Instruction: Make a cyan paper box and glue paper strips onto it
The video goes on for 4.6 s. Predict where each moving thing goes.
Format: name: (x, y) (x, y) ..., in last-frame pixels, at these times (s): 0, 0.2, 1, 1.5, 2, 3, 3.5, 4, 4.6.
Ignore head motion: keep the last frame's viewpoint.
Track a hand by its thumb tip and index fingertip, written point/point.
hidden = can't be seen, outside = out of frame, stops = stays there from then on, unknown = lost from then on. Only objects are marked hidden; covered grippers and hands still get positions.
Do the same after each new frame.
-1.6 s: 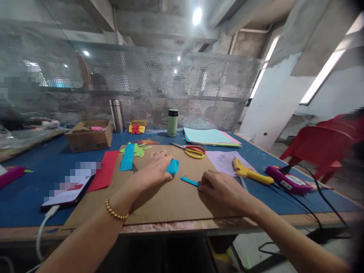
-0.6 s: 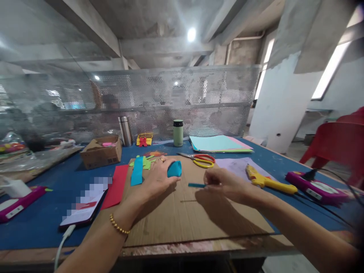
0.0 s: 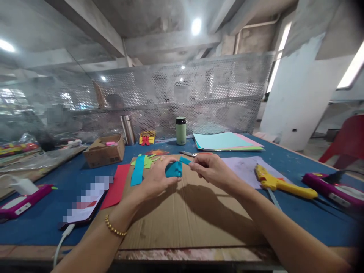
cyan paper box: (173, 170) (173, 171) (178, 177) (178, 178) (177, 180) (173, 184) stops
narrow cyan paper strip: (187, 162) (185, 168) (187, 173) (186, 175) (184, 177) (180, 178) stops
left hand: (178, 177)/(178, 161) (178, 179)/(179, 164) (179, 185)/(182, 171) (185, 190)/(184, 172) (175, 172)/(181, 169) (174, 175)/(175, 179) (174, 176)/(174, 180) (175, 177)/(173, 182) (175, 178)/(173, 183)
right hand: (189, 164)/(197, 174) (189, 168)/(195, 176) (190, 172)/(197, 179) (188, 173)/(198, 181) (187, 176)/(193, 184) (183, 179)/(189, 186) (184, 179)/(192, 186) (182, 179)/(192, 187) (182, 179)/(189, 189)

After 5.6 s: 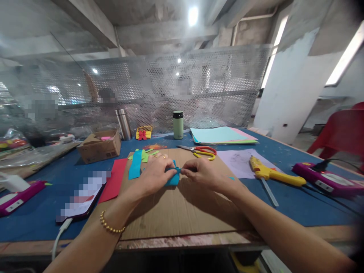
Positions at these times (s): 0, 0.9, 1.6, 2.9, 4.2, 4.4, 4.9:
cyan paper box: (173, 177) (170, 176) (172, 182) (176, 178) (167, 163) stops
narrow cyan paper strip: (178, 170) (204, 135) (198, 199) (162, 202) (161, 197) (163, 195) (163, 195)
left hand: (176, 169)/(173, 173) (172, 155)/(172, 159) (171, 159)/(174, 166) (175, 156)/(178, 161) (165, 156)/(167, 159) (165, 156)/(167, 159) (162, 155)/(166, 158)
right hand: (182, 170)/(188, 178) (185, 154)/(185, 147) (182, 166)/(174, 168) (184, 155)/(183, 157) (167, 184)/(160, 179) (165, 191)/(160, 187) (165, 192)/(161, 187)

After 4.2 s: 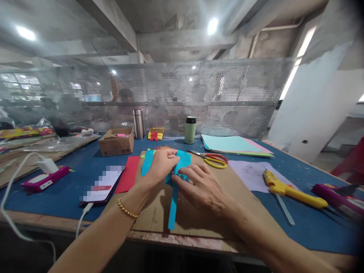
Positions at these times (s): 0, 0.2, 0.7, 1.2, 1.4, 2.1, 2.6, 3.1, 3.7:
cyan paper box: (181, 165) (181, 166) (180, 166) (179, 167) (180, 168) (190, 174) (189, 180) (189, 182) (191, 185)
narrow cyan paper strip: (174, 197) (176, 195) (177, 195) (180, 194) (185, 190) (206, 163) (209, 156) (208, 159) (211, 166)
left hand: (180, 159)/(182, 161) (180, 159)/(181, 162) (178, 157)/(180, 160) (179, 159)/(178, 160) (178, 159)/(175, 155) (187, 163)/(195, 161) (189, 169)/(193, 174) (190, 168)/(194, 173) (192, 173)/(192, 180)
right hand: (181, 186)/(174, 180) (180, 191)/(174, 187) (180, 192)/(175, 187) (183, 186)/(178, 182) (186, 184)/(180, 178) (199, 163)/(192, 162) (199, 163)/(204, 175) (201, 168)/(199, 175) (201, 174)/(198, 177)

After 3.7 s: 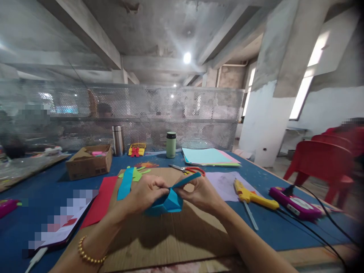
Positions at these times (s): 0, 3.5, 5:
cyan paper box: (167, 202) (150, 190) (150, 192)
narrow cyan paper strip: (185, 180) (167, 159) (168, 162)
red and yellow scissors: (190, 170) (189, 188) hidden
left hand: (168, 189)/(169, 197) (161, 177)/(158, 183) (160, 181)/(159, 185)
right hand: (177, 189)/(174, 193) (179, 191)/(177, 182) unknown

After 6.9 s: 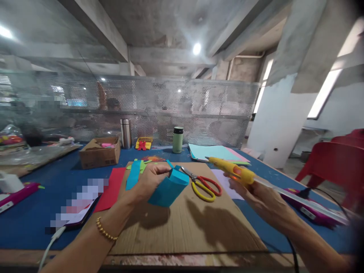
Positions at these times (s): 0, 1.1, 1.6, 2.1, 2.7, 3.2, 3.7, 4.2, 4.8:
cyan paper box: (169, 188) (169, 181) (169, 182) (169, 183) (169, 183) (168, 184) (166, 181) (170, 188) (174, 189)
yellow hot glue gun: (233, 170) (207, 176) (207, 176) (206, 176) (207, 176) (206, 176) (214, 168) (228, 184) (233, 182)
left hand: (176, 173)/(177, 178) (172, 169)/(176, 171) (172, 169)/(176, 172) (172, 170)/(177, 171) (173, 171)/(178, 171) (173, 170)/(177, 172) (171, 167)/(174, 167) (177, 174)/(177, 176) (176, 177)/(180, 179)
right hand: (230, 181)/(233, 189) (204, 182)/(205, 186) (204, 181)/(207, 187) (203, 183)/(205, 187) (204, 183)/(204, 186) (204, 184)/(203, 185) (212, 177)/(215, 182) (229, 190)/(228, 181) (186, 177)/(184, 180)

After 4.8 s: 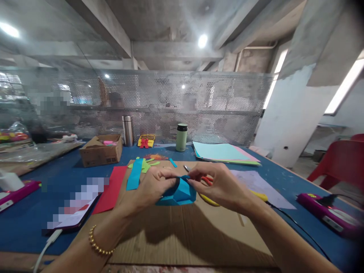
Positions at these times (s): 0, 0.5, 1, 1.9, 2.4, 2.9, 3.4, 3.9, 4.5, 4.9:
cyan paper box: (177, 193) (178, 200) (175, 200) (175, 200) (174, 202) (174, 200) (176, 203) (177, 204) (175, 205) (174, 202)
left hand: (179, 181)/(184, 183) (181, 183)/(185, 189) (181, 184)/(185, 190) (180, 184)/(183, 191) (179, 184)/(182, 190) (181, 182)/(183, 189) (181, 185)/(185, 190) (183, 185)/(182, 194) (180, 186)/(180, 193) (181, 184)/(182, 191)
right hand: (190, 180)/(188, 184) (190, 182)/(190, 187) (190, 183)/(187, 179) (192, 181)/(193, 182) (192, 181)/(195, 187) (194, 181)/(192, 181) (193, 182)/(192, 185) (195, 182)/(195, 186) (194, 182)/(193, 194) (192, 183)/(189, 191)

